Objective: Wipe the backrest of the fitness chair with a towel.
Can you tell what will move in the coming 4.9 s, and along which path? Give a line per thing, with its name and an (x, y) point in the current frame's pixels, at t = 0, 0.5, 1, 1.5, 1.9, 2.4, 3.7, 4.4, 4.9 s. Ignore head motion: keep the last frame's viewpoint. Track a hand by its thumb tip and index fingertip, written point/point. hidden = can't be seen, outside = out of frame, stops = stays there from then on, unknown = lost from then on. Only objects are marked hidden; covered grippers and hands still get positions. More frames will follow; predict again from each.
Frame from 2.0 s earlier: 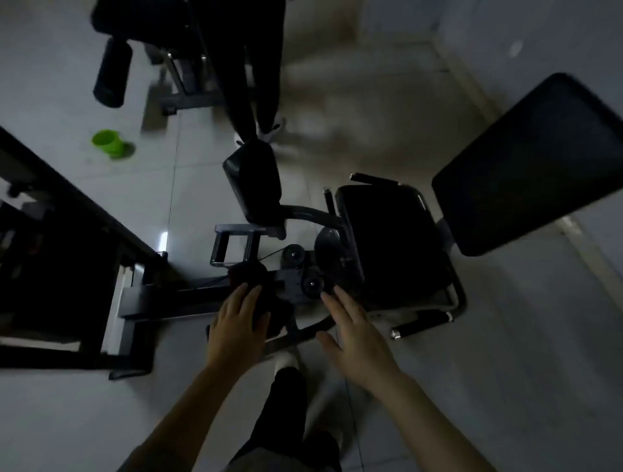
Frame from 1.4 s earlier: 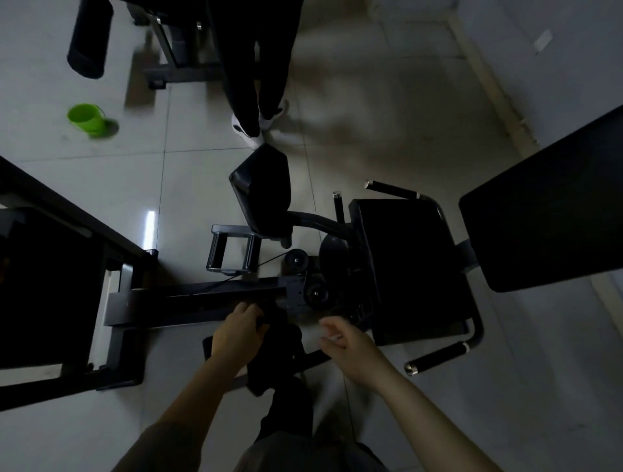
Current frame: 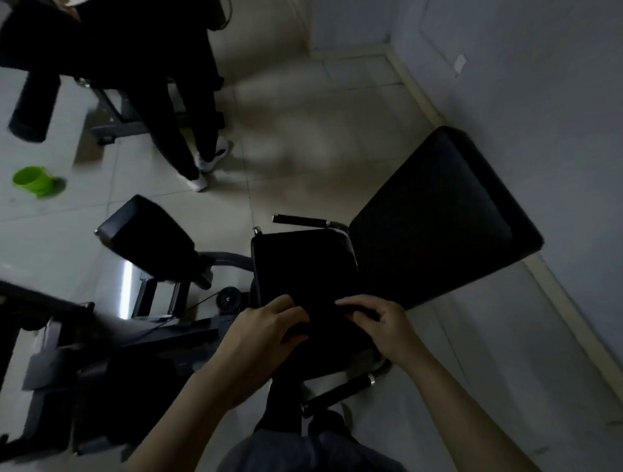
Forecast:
black towel: (323, 336) (392, 271) (518, 219) (449, 214) (464, 181) (483, 194) (476, 175) (508, 192) (507, 208)
left hand: (307, 342)/(312, 323) (360, 287)/(358, 273) (471, 235)/(460, 228) (428, 199)/(425, 198) (442, 163)/(437, 167) (473, 186)/(474, 189) (461, 220)/(434, 172) (453, 223)/(431, 170) (473, 241)/(462, 181)
right hand: (350, 313)/(334, 303) (446, 239)/(440, 233) (594, 170)/outside (454, 198)/(492, 185) (443, 154)/(473, 133) (458, 222)/(486, 193) (449, 156)/(455, 130) (495, 202)/(491, 188) (495, 192)/(505, 187)

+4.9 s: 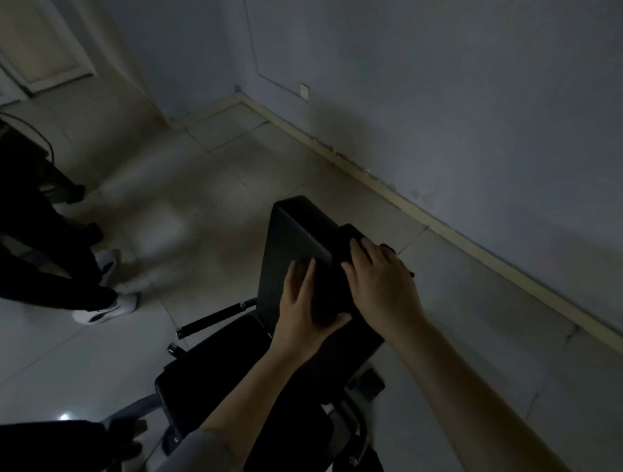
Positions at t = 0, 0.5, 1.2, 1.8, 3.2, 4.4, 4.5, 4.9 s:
black towel: (365, 268) (378, 350) (381, 348) (356, 379) (409, 281) (342, 366) (338, 371) (393, 302)
left hand: (353, 312)/(314, 254) (366, 332)/(377, 269) (389, 315)/(383, 269) (392, 311)/(380, 266) (388, 285)/(376, 270) unknown
right hand: (344, 259)/(356, 241) (375, 344)/(386, 330) (383, 353)/(390, 335) (367, 376)/(357, 365) (414, 264)/(398, 265) unknown

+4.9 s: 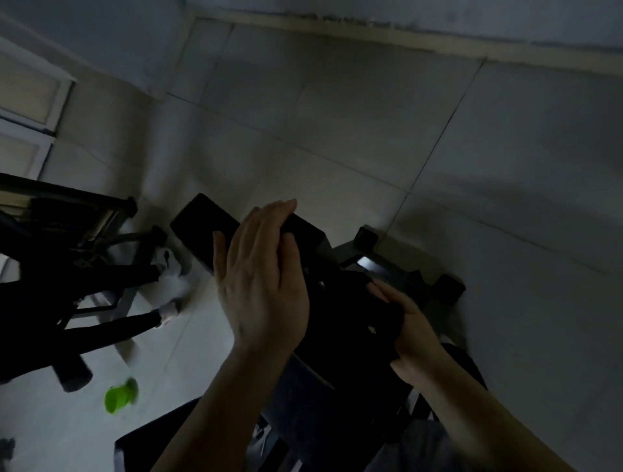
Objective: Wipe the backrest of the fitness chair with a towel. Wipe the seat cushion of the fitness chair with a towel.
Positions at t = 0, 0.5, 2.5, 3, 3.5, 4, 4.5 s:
black towel: (375, 307) (270, 264) (285, 265) (271, 255) (255, 243) (268, 263) (203, 234)
left hand: (280, 234)/(291, 203) (183, 231)/(164, 213) (287, 331)/(252, 308) (272, 335)/(247, 311) (262, 355)/(251, 345) (267, 353)/(252, 345) (280, 373)/(241, 347)
right hand: (362, 296)/(345, 308) (230, 300)/(229, 235) (276, 267)/(290, 247) unknown

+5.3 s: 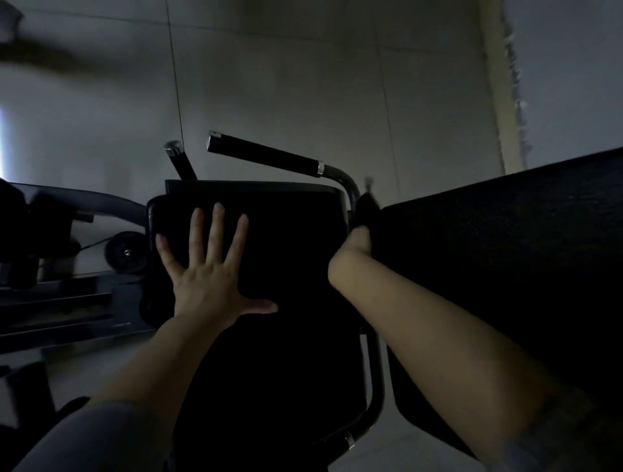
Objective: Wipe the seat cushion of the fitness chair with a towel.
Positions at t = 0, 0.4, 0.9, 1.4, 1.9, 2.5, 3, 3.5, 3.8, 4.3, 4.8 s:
black towel: (364, 214) (364, 281) (371, 279) (379, 277) (420, 433) (415, 237) (458, 466) (567, 184) (512, 412) outside outside
left hand: (283, 309)/(243, 211) (283, 308)/(241, 210) (277, 314)/(245, 217) (255, 374)/(256, 264) (260, 382)/(259, 262) (261, 382)/(255, 262) (260, 379)/(256, 259) (265, 381)/(257, 260) (263, 380)/(255, 258) (266, 374)/(260, 257) outside/(556, 379)
right hand: (410, 255)/(405, 240) (351, 308)/(363, 304) unknown

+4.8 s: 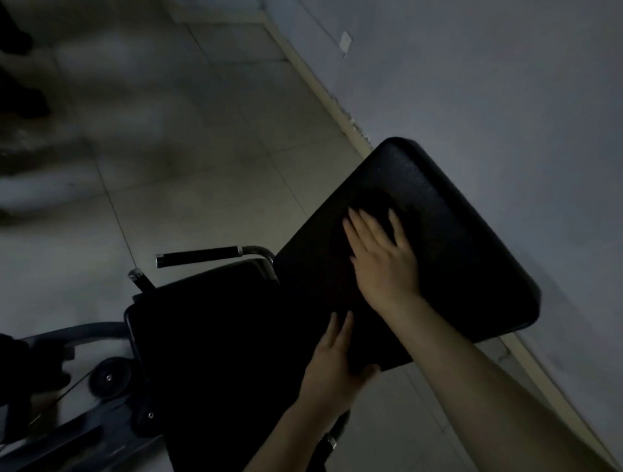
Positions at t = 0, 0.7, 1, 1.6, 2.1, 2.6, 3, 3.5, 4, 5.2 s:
black towel: (375, 224) (461, 228) (397, 159) (411, 161) (450, 322) (396, 158) (433, 312) (352, 258) (320, 266) (353, 397)
left hand: (378, 359)/(350, 303) (388, 289)/(357, 246) (353, 237)/(335, 211) (437, 142)/(409, 122) (477, 329)/(460, 277) (395, 143)/(367, 134) (447, 309)/(425, 270) (357, 251)/(334, 243) (314, 247)/(304, 260) (345, 370)/(333, 367)
right hand: (351, 252)/(349, 212) (408, 255)/(414, 214) (360, 188)/(363, 145) (496, 209)/(487, 191) (512, 202)/(489, 196) (506, 211)/(482, 212) (506, 205)/(487, 209) (505, 206)/(483, 213) (500, 206)/(476, 217) (465, 216)/(468, 192)

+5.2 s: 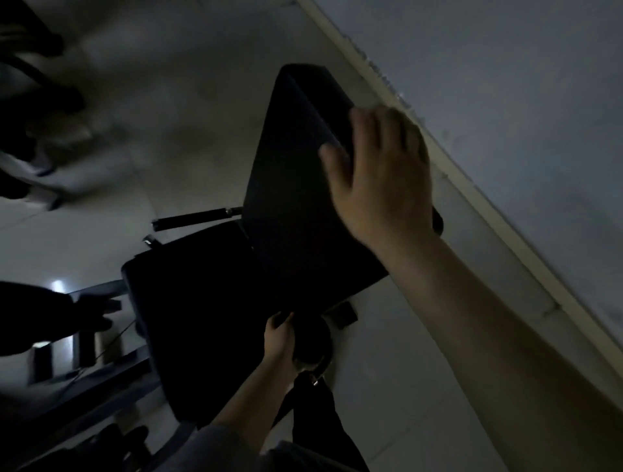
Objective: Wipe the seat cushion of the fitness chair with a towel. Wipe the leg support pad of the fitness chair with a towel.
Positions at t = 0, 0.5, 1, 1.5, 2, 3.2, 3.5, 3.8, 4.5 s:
black towel: (304, 336) (224, 370) (172, 344) (174, 308) (172, 235) (264, 261) (261, 246) (274, 279) (302, 315)
left hand: (295, 312)/(290, 310) (203, 355)/(214, 337) (158, 354)/(153, 345) (138, 337)/(124, 324) (122, 271)/(126, 273) (122, 273)/(128, 280) (122, 274)/(128, 282) (123, 273)/(127, 279) (152, 328)/(151, 326)
right hand: (331, 139)/(357, 112) (218, 348)/(230, 331) (195, 313)/(176, 308) (157, 329)/(155, 300) (162, 236)/(178, 242) (258, 257)/(270, 262) (253, 237)/(263, 242) (262, 284)/(276, 287) (295, 315)/(298, 316)

